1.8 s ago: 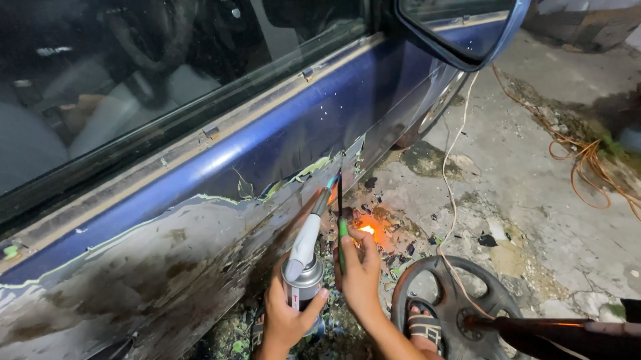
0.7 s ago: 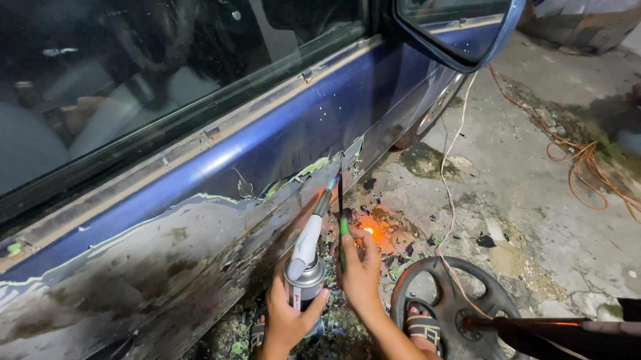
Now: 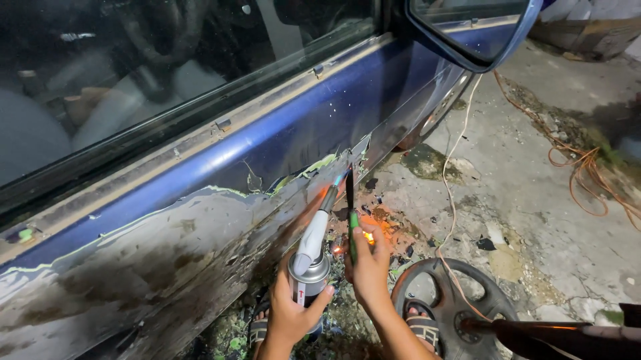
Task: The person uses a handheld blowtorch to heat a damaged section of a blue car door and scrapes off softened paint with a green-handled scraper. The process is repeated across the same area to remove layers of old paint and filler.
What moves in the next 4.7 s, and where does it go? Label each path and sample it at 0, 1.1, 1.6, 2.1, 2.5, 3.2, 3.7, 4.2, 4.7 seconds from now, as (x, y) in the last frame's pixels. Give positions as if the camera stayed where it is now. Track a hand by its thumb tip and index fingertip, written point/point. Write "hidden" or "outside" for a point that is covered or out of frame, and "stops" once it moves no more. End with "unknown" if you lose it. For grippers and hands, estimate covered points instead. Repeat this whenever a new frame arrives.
green-handled scraper: (353, 213) (342, 223) (354, 211) (347, 215) (351, 215) (347, 221) (349, 220) (349, 218) (338, 226)
right hand: (357, 229)/(352, 233) (347, 241)/(340, 241) (359, 225)/(357, 228) (350, 232)/(344, 235) (354, 233)/(347, 231) (351, 238)/(346, 239) (351, 235)/(347, 238) (354, 233)/(346, 237) (343, 244)/(341, 245)

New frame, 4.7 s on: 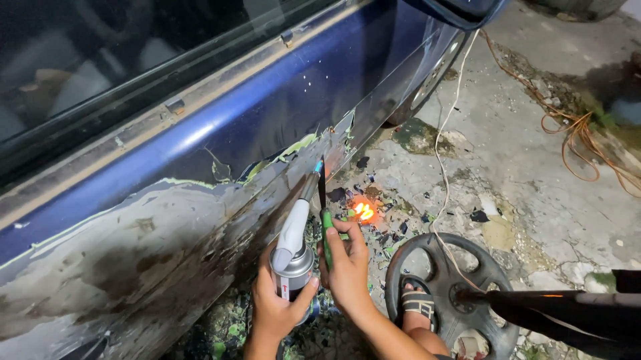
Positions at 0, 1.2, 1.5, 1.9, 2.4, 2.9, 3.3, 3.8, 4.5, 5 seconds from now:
white blowtorch on gas canister: (291, 244) (300, 240) (302, 240) (302, 239) (310, 229) stops
green-handled scraper: (324, 211) (349, 185) (351, 183) (353, 174) (355, 166) (343, 183) (344, 181) (344, 181) (349, 191) (344, 187)
left hand: (313, 280)/(279, 241) (323, 273)/(288, 235) (325, 273)/(289, 235) (326, 271)/(290, 235) (334, 263)/(297, 227) stops
right hand: (330, 230)/(328, 230) (353, 200)/(347, 200) (353, 198)/(348, 198) (359, 185)/(356, 191) (362, 177)/(356, 181) (348, 196)/(344, 205) (350, 194)/(347, 205) (349, 196)/(348, 204) (352, 208)/(351, 201) (347, 202)/(345, 204)

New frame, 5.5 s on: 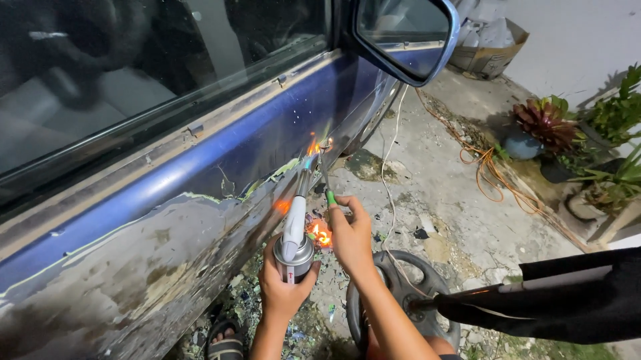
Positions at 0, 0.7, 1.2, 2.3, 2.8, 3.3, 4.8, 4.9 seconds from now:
green-handled scraper: (329, 192) (329, 196) (335, 186) (329, 200) (325, 196) (328, 179) (332, 200) (333, 194)
right hand: (333, 204)/(328, 206) (333, 210)/(326, 209) (338, 196)/(333, 196) (342, 220)/(332, 213) (336, 219)/(327, 214) (337, 197)/(330, 194) (342, 218)/(331, 215) (342, 211)/(332, 205)

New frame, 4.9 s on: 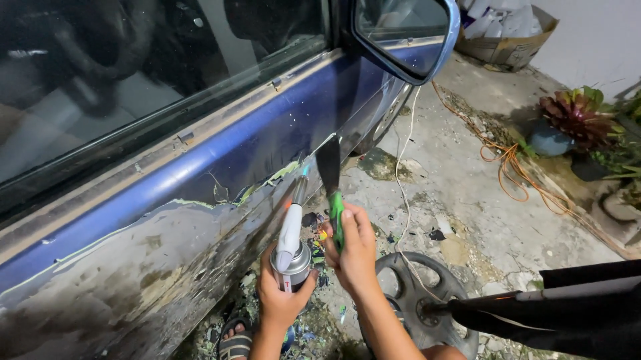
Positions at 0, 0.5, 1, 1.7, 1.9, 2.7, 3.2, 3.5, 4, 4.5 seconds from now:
white blowtorch on gas canister: (289, 245) (293, 244) (293, 244) (298, 245) (297, 244) (292, 247) (293, 248) (294, 248) (302, 248) (306, 247)
green-handled scraper: (335, 196) (333, 199) (348, 184) (344, 172) (341, 185) (339, 164) (368, 174) (355, 211) (349, 231) (338, 222)
left hand: (315, 272)/(279, 242) (317, 272)/(284, 244) (316, 272)/(281, 242) (322, 273)/(288, 242) (320, 272)/(286, 242) (315, 274)/(279, 243) (315, 276)/(279, 243) (314, 276)/(280, 245) (320, 274)/(291, 245) (324, 270)/(293, 243)
right hand: (344, 213)/(334, 207) (343, 217)/(335, 220) (359, 196)/(344, 187) (354, 187)/(344, 185) (352, 201)/(343, 205) (343, 179)/(339, 180) (373, 184)/(365, 188) (364, 229)/(358, 222) (356, 251)/(352, 239) (349, 241)/(342, 232)

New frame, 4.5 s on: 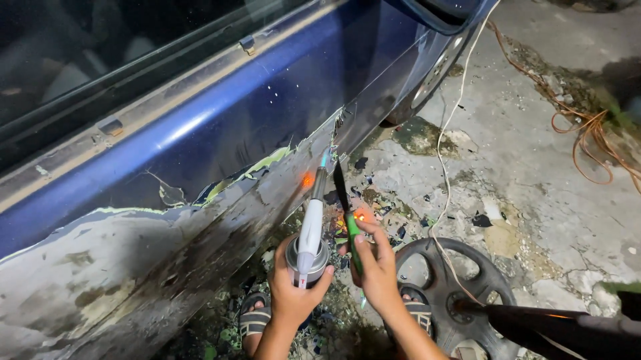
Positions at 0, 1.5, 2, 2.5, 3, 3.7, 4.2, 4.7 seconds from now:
white blowtorch on gas canister: (309, 242) (293, 259) (284, 284) (269, 291) (259, 284) (275, 287) (294, 258) (326, 249)
green-handled scraper: (349, 214) (334, 193) (307, 238) (316, 214) (299, 232) (306, 227) (353, 175) (368, 210)
left hand: (329, 269)/(294, 237) (313, 284)/(276, 251) (301, 314)/(264, 274) (289, 319)/(250, 282) (282, 313)/(244, 278) (290, 319)/(257, 281) (307, 290)/(279, 258) (338, 283)/(312, 250)
right hand: (359, 238)/(352, 225) (339, 212)/(337, 206) (308, 258)/(307, 245) (315, 237)/(313, 225) (299, 258)/(301, 243) (306, 253)/(308, 240) (358, 182)/(352, 186) (376, 216)/(368, 222)

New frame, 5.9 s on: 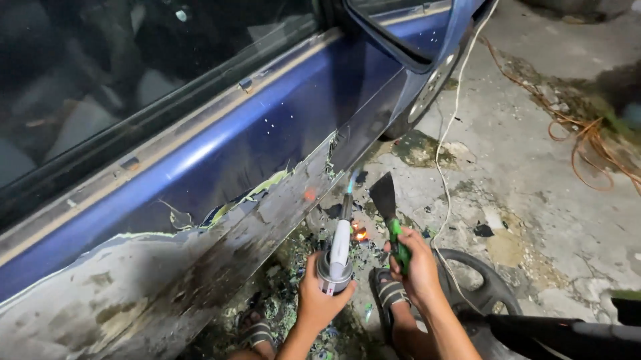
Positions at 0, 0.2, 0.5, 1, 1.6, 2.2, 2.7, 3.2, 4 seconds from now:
white blowtorch on gas canister: (337, 254) (329, 251) (329, 248) (339, 244) (335, 240) (336, 238) (337, 237) (338, 236) (342, 232)
green-handled scraper: (393, 222) (385, 219) (381, 219) (385, 223) (374, 225) (376, 227) (375, 227) (377, 227) (384, 226)
left hand: (353, 285)/(327, 256) (347, 280)/(322, 252) (344, 278)/(315, 248) (351, 270)/(325, 241) (346, 265)/(321, 237) (348, 263)/(322, 236) (349, 262)/(322, 235) (352, 263)/(323, 235) (354, 260)/(329, 233)
right hand: (401, 238)/(392, 231) (395, 234)/(386, 228) (391, 234)/(380, 227) (396, 235)/(388, 229) (385, 240)/(377, 233) (385, 241)/(378, 237) (384, 242)/(375, 237) (386, 244)/(378, 238) (392, 242)/(384, 235)

